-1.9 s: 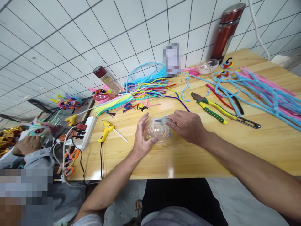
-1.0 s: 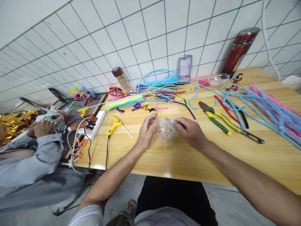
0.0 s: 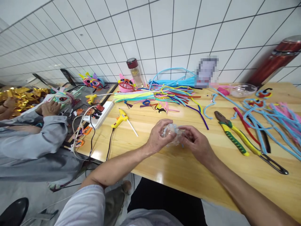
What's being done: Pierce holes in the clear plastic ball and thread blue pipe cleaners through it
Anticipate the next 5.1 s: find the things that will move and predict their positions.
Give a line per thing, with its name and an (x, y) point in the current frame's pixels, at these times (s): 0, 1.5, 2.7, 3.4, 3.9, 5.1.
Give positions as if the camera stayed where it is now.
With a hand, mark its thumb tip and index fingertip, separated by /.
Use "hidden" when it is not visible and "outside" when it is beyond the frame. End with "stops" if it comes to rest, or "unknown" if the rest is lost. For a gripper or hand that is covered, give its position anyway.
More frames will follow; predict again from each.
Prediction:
clear plastic ball: (171, 134) (174, 131) (175, 128) (173, 129) (174, 130) (174, 131)
slim metal craft knife: (184, 131) hidden (193, 126) (189, 129) (185, 131) (185, 130)
left hand: (176, 134)/(173, 123) (180, 138)/(172, 119) (181, 139)/(171, 114) (180, 138)/(170, 116) (181, 141)/(170, 120) (181, 142)/(171, 120)
right hand: (178, 135)/(177, 130) (191, 130)/(191, 126) (190, 128)/(189, 127) (190, 132)/(187, 132) stops

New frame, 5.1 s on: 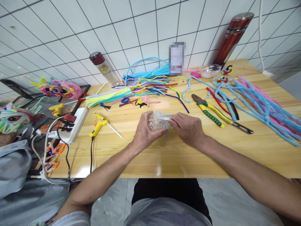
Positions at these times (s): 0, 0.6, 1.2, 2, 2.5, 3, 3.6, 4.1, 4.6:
slim metal craft knife: (168, 119) (169, 121) (168, 120) (169, 121) (169, 121) (168, 122) (167, 125) stops
left hand: (166, 131)/(153, 112) (167, 132)/(153, 113) (168, 133)/(153, 114) (169, 135)/(154, 115) (168, 136)/(152, 114) (165, 130)/(152, 113) (164, 125)/(154, 113) stops
right hand: (170, 119)/(171, 121) (171, 121)/(172, 123) (171, 120)/(173, 122) (172, 120)/(173, 123) (172, 122)/(173, 124) (171, 122)/(173, 124) (170, 124)/(172, 128) stops

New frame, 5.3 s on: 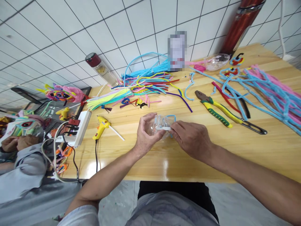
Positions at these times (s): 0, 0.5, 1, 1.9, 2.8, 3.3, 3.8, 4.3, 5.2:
slim metal craft knife: (167, 129) (174, 118) (171, 121) (169, 126) stops
left hand: (165, 131)/(154, 117) (163, 132)/(155, 114) (153, 122)/(153, 112) (167, 128)/(158, 114) stops
right hand: (170, 128)/(173, 131) (175, 121)/(173, 123) (174, 123)/(172, 125) (172, 127)/(175, 129) stops

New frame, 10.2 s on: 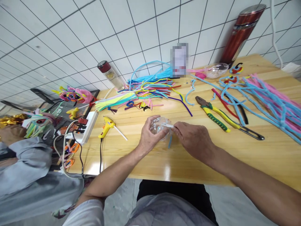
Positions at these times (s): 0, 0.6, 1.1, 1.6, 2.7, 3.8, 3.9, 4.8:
clear plastic ball: (161, 128) (160, 129) (150, 130) (133, 138) (158, 117) (154, 123) (154, 125) (156, 129)
slim metal craft knife: (171, 126) (176, 113) (146, 133) (112, 153) (188, 128) (177, 166) stops
left hand: (169, 129)/(160, 117) (167, 132)/(159, 116) (151, 122)/(152, 112) (137, 127)/(146, 128) (162, 125)/(155, 108) (155, 134)/(146, 109) (153, 134)/(149, 110) (143, 123)/(151, 110)
right hand: (173, 128)/(177, 131) (176, 117)/(174, 122) (158, 127)/(165, 132) (138, 136)/(147, 137) (192, 124)/(191, 124) (160, 132)/(163, 106) (160, 136)/(162, 109) (155, 144)/(158, 115)

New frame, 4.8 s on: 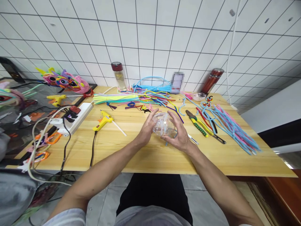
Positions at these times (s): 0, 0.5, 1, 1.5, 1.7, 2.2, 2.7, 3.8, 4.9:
clear plastic ball: (163, 125) (164, 123) (163, 122) (162, 124) (162, 123) (162, 124) (163, 123) (161, 119) (154, 117)
left hand: (156, 117)/(159, 110) (160, 119)/(161, 113) (159, 120)/(159, 113) (158, 117)/(159, 114) (158, 118)/(159, 113) (163, 122)/(158, 115) (173, 137)/(158, 111) (170, 130)/(157, 108) (161, 124)/(150, 108)
right hand: (160, 137)/(170, 112) (166, 134)/(172, 109) (163, 132)/(169, 110) (159, 135)/(169, 110) (161, 132)/(169, 111) (163, 130)/(168, 112) (166, 128)/(167, 112) (164, 120)/(162, 107) (182, 115)/(181, 112)

